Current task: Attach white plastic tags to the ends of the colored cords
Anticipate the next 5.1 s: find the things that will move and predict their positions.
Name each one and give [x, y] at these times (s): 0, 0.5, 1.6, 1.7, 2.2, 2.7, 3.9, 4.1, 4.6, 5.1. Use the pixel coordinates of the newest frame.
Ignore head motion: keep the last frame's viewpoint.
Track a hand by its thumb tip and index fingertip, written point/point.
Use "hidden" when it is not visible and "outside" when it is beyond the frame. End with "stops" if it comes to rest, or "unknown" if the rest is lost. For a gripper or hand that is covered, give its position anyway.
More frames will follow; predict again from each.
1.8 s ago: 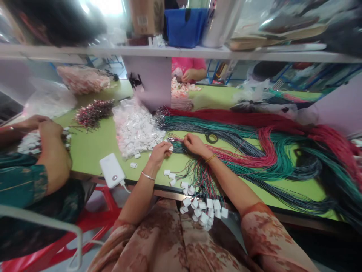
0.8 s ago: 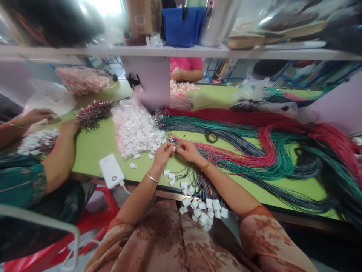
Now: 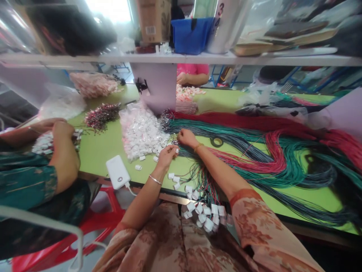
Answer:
white plastic tag: [176, 150] [178, 151] hidden hidden [213, 195] stops
white plastic tag: hidden hidden hidden hidden hidden [165, 144] [173, 152] [172, 154] [173, 151] [174, 149]
left hand: [178, 149]/[177, 148] [178, 148]/[176, 147] [196, 167]/[197, 166] [214, 194]/[217, 195] [159, 158]/[158, 158] [167, 145]/[166, 142] [175, 150]/[173, 151] [173, 151]/[173, 151] [175, 148]/[174, 149] [175, 148]/[174, 148]
right hand: [179, 135]/[179, 138] [185, 150]/[187, 154] [186, 146]/[189, 151] [185, 148]/[186, 152] [182, 153]/[181, 154] [178, 143]/[180, 146] [180, 147]/[182, 151] [185, 148]/[186, 149] [187, 148]/[187, 148] [181, 143]/[180, 145]

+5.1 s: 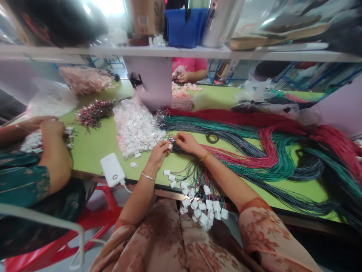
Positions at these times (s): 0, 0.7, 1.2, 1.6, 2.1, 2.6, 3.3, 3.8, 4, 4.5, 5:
white plastic tag: [170, 146] [169, 145] [173, 146] [169, 145] [169, 145] [170, 146] [178, 152] [198, 193] stops
white plastic tag: hidden hidden hidden hidden hidden hidden hidden hidden hidden [153, 140] [166, 141]
left hand: [171, 144]/[169, 144] [169, 143]/[168, 143] [174, 145]/[174, 144] [171, 144]/[171, 143] [170, 143]/[168, 142] [171, 143]/[170, 143] [186, 157]/[184, 158] [170, 154]/[173, 155] [159, 154]/[162, 155] [159, 141]/[156, 140] [166, 141]/[166, 140]
right hand: [176, 140]/[176, 142] [177, 147]/[179, 151] [176, 148]/[178, 152] [176, 135]/[177, 139] [175, 134]/[176, 137] [177, 147]/[179, 148] [180, 145]/[182, 149] [178, 153]/[178, 153] [178, 153]/[178, 152] [180, 146]/[181, 149] [174, 143]/[175, 145]

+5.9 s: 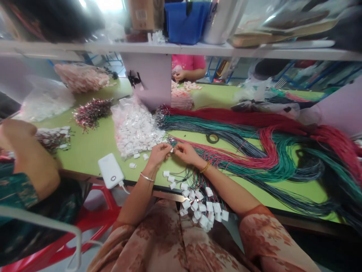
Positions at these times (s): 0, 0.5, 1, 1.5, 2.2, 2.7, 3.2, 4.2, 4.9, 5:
white plastic tag: [171, 150] [168, 148] [169, 145] [169, 145] [169, 146] [169, 146] [170, 145] [173, 148] [173, 147] [185, 153]
left hand: [173, 146]/[171, 148] [169, 146]/[168, 147] [169, 144]/[168, 143] [170, 143]/[169, 143] [170, 144]/[169, 144] [170, 144]/[170, 144] [170, 143]/[170, 143] [174, 146]/[174, 145] [176, 147]/[176, 146] [188, 158]/[188, 156]
right hand: [174, 148]/[177, 152] [182, 142]/[183, 144] [175, 142]/[175, 144] [176, 146]/[177, 147] [172, 137]/[173, 140] [175, 136]/[176, 138] [176, 143]/[177, 144] [176, 148]/[178, 152] [179, 148]/[179, 148] [183, 142]/[181, 142]

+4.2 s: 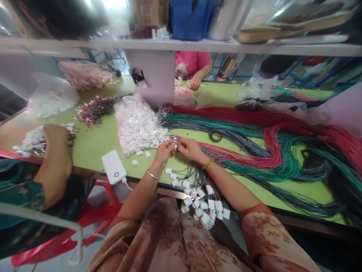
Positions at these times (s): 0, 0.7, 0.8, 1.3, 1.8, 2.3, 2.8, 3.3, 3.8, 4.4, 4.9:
white plastic tag: [175, 147] [175, 145] [188, 151] [206, 184] stops
white plastic tag: hidden hidden hidden hidden [156, 137] [169, 141] [172, 143] [174, 145] [169, 149] [172, 144] [174, 145]
left hand: [176, 144]/[176, 143] [179, 145]/[179, 144] [190, 156]/[191, 154] [170, 151]/[169, 151] [162, 136]/[158, 137] [170, 140]/[169, 134] [173, 142]/[172, 141] [175, 143]/[174, 142] [168, 148]/[170, 147] [173, 143]/[172, 141] [176, 144]/[174, 143]
right hand: [178, 146]/[181, 150] [181, 146]/[182, 146] [186, 141]/[183, 141] [179, 151]/[178, 151] [178, 144]/[181, 146] [176, 141]/[180, 144] [178, 144]/[181, 147] [176, 147]/[179, 150] [182, 147]/[183, 149] [181, 145]/[181, 147] [178, 147]/[180, 150]

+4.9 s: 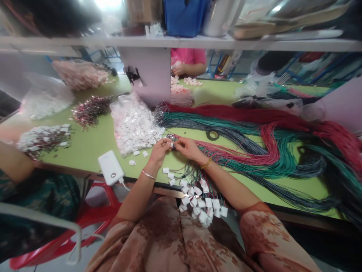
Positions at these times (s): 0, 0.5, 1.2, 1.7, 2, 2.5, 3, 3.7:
left hand: [173, 144]/[171, 142] [171, 143]/[169, 143] [169, 141]/[168, 141] [171, 142]/[170, 142] [172, 142]/[170, 143] [179, 149]/[175, 150] [180, 148]/[177, 156] [180, 149]/[178, 155]
right hand: [175, 146]/[177, 149] [180, 136]/[180, 137] [173, 137]/[174, 139] [175, 145]/[176, 146] [176, 147]/[177, 148] [183, 152]/[185, 152] [209, 138]/[211, 139] [182, 158]/[187, 161]

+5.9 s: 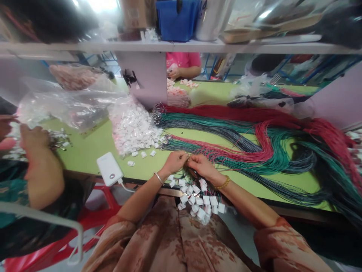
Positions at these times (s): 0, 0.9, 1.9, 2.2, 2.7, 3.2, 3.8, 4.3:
white plastic tag: hidden hidden [151, 138] [157, 138] [165, 142] [168, 144] [168, 151] [167, 146]
left hand: [188, 156]/[182, 162] [205, 183]/[192, 173] [153, 131]/[150, 135] [157, 135]/[155, 137] [165, 139]/[163, 140] [168, 140]/[166, 145] [171, 152]/[170, 155] [169, 143]/[167, 144]

